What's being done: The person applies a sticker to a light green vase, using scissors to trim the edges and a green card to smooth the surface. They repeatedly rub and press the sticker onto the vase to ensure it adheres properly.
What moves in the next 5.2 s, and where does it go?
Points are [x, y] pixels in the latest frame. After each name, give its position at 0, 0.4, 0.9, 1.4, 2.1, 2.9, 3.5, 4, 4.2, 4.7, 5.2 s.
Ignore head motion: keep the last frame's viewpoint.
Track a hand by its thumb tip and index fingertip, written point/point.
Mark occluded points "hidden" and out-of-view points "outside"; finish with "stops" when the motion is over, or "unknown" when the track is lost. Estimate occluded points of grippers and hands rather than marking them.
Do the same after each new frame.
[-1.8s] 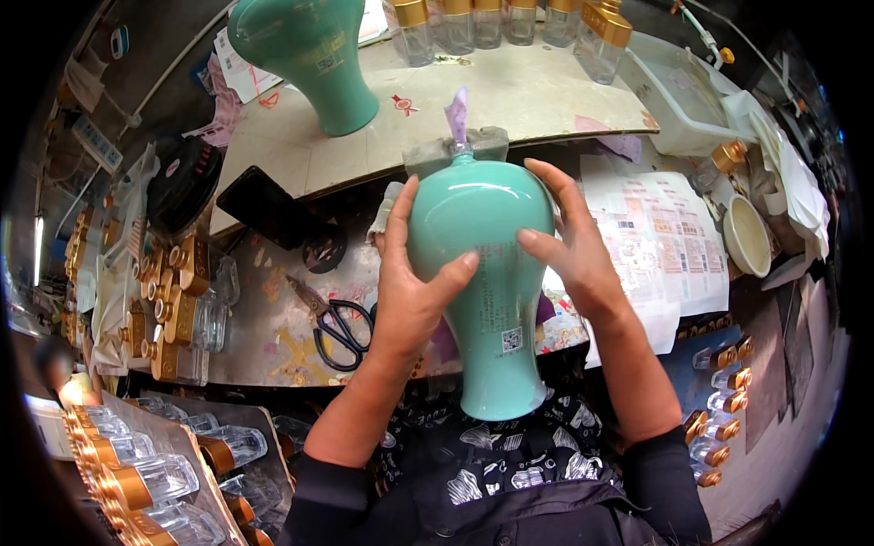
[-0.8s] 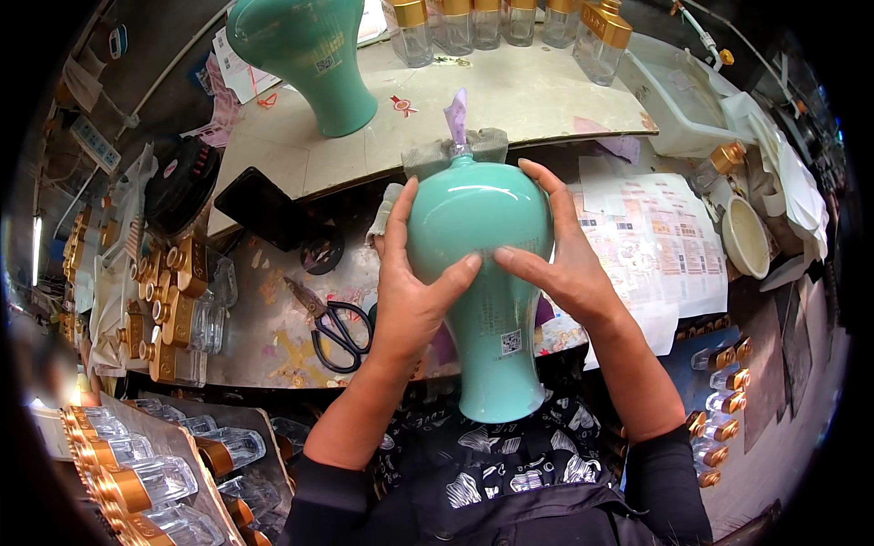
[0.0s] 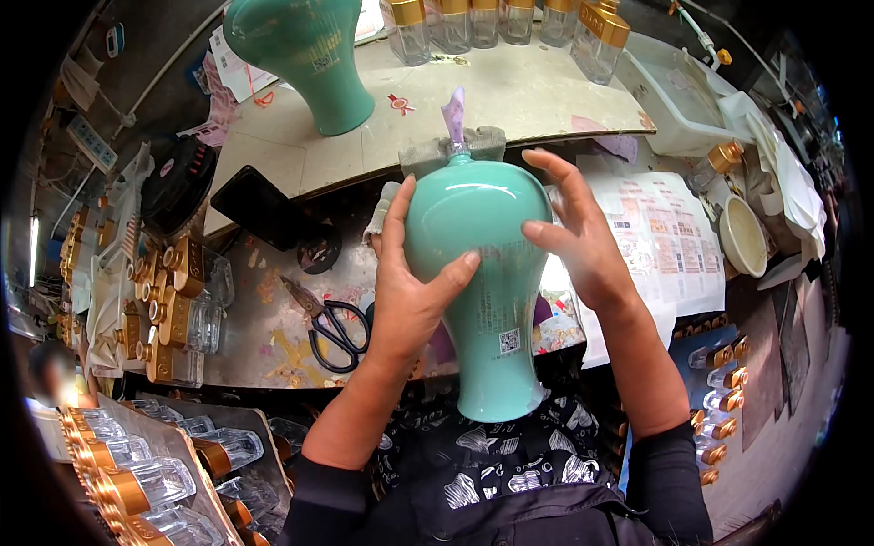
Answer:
small translucent sticker: [493, 253] [490, 253] [494, 252] [489, 253] [479, 256] [484, 258] [501, 277] [508, 302] [509, 311] stops
left hand: [477, 254]/[412, 183] [478, 255]/[414, 183] [478, 254]/[416, 183] [479, 254]/[415, 182] [463, 243]/[408, 182] [474, 250]/[416, 181] [491, 297]/[478, 269] [486, 315]/[476, 307] [497, 323]/[486, 304] [499, 322]/[487, 315] [502, 317]/[488, 315]
right hand: [522, 239]/[529, 163] [503, 260]/[543, 164] [512, 251]/[544, 158] [500, 256]/[537, 162] [509, 269]/[538, 163] [499, 265]/[511, 264] [512, 287]/[523, 281] [525, 320]/[509, 284] [528, 319]/[517, 306] [530, 320]/[524, 320] [522, 318]/[519, 319]

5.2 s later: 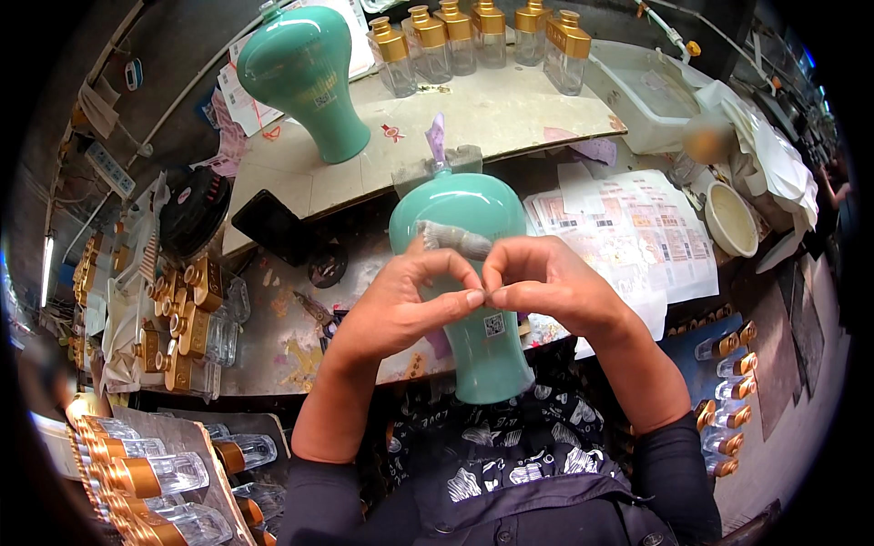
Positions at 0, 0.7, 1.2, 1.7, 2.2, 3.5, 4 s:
small translucent sticker: [486, 296] [474, 283] [477, 276] [472, 277] [478, 276] [507, 267] [725, 211]
left hand: [479, 296]/[469, 298] [452, 286]/[450, 281] [453, 286]/[451, 278] [458, 288]/[457, 272] [472, 289]/[457, 265] [489, 266]/[481, 259] [314, 242]/[321, 237]
right hand: [495, 295]/[494, 297] [520, 265]/[513, 254] [493, 273]/[489, 271] [484, 276]/[481, 274] [490, 280]/[492, 277] [516, 266]/[514, 273] [726, 211]/[725, 216]

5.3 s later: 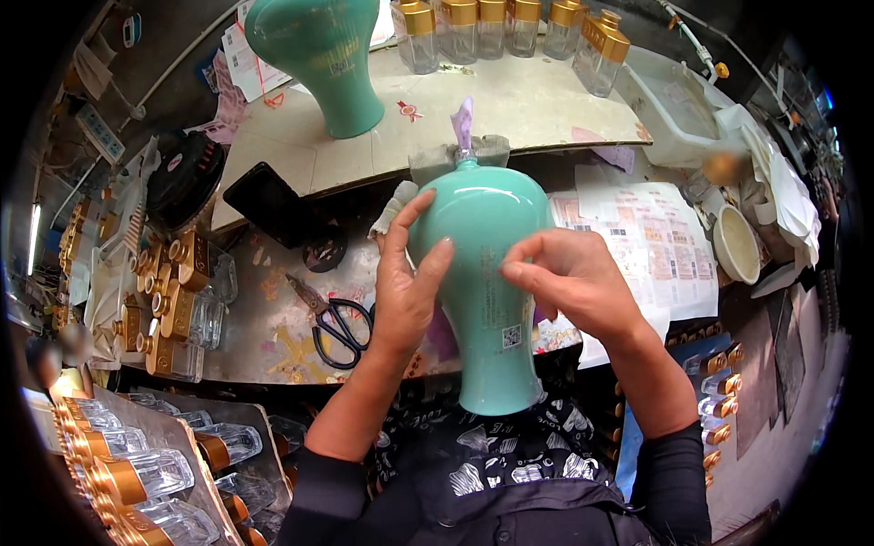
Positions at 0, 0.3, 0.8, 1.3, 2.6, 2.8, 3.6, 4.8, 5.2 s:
small translucent sticker: [494, 265] [497, 258] [491, 257] [493, 253] [493, 254] [493, 254] stops
left hand: [456, 248]/[429, 196] [483, 260]/[434, 193] [479, 254]/[433, 186] [481, 252]/[435, 186] [481, 259]/[433, 188] [480, 261]/[434, 188] unknown
right hand: [510, 270]/[510, 276] [515, 259]/[516, 259] [512, 256]/[540, 185] [506, 251]/[535, 180] [504, 251]/[538, 180] [509, 251]/[538, 181] [502, 252]/[538, 180] [508, 240]/[539, 180] [506, 244]/[538, 178]

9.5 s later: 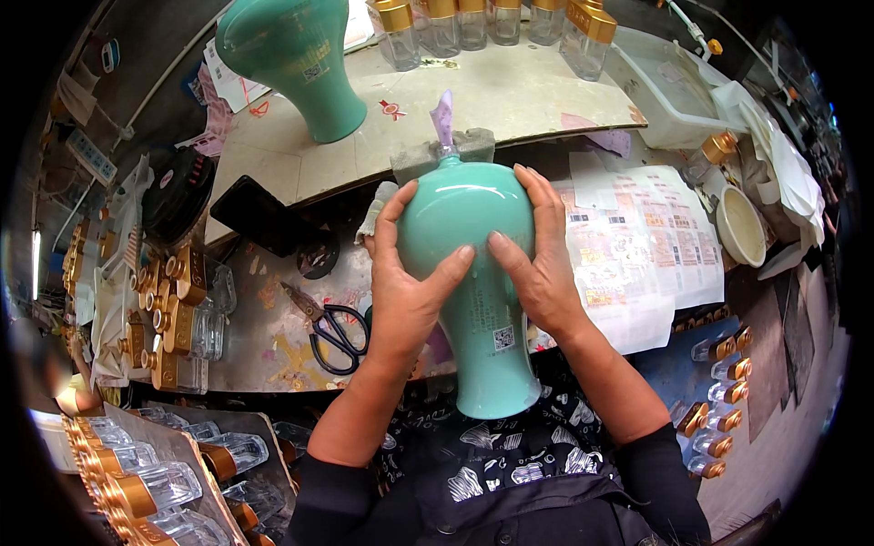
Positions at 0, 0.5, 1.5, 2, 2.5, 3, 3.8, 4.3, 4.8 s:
left hand: [471, 248]/[414, 186] [469, 249]/[412, 186] [471, 250]/[413, 187] [468, 249]/[412, 187] [468, 248]/[413, 187] [468, 249]/[414, 186] [466, 248]/[413, 188] [449, 242]/[407, 183] [422, 240]/[399, 184]

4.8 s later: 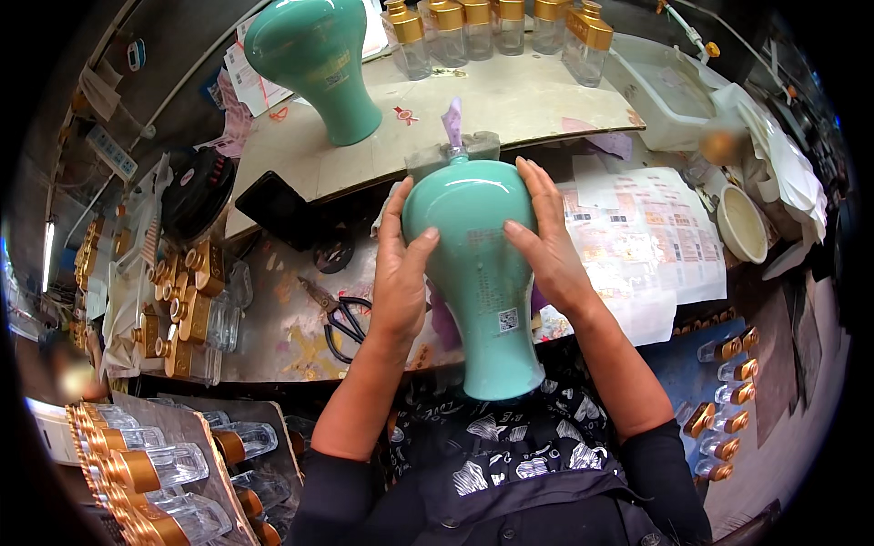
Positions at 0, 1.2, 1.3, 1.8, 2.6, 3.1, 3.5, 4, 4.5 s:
left hand: [433, 231]/[412, 182] [467, 238]/[420, 182] [469, 235]/[421, 181] [454, 229]/[419, 183] [468, 234]/[421, 185] [472, 234]/[422, 184] [469, 235]/[421, 186] [412, 245]/[368, 198] [369, 283]/[336, 244]
right hand: [508, 227]/[522, 164] [490, 240]/[522, 163] unknown

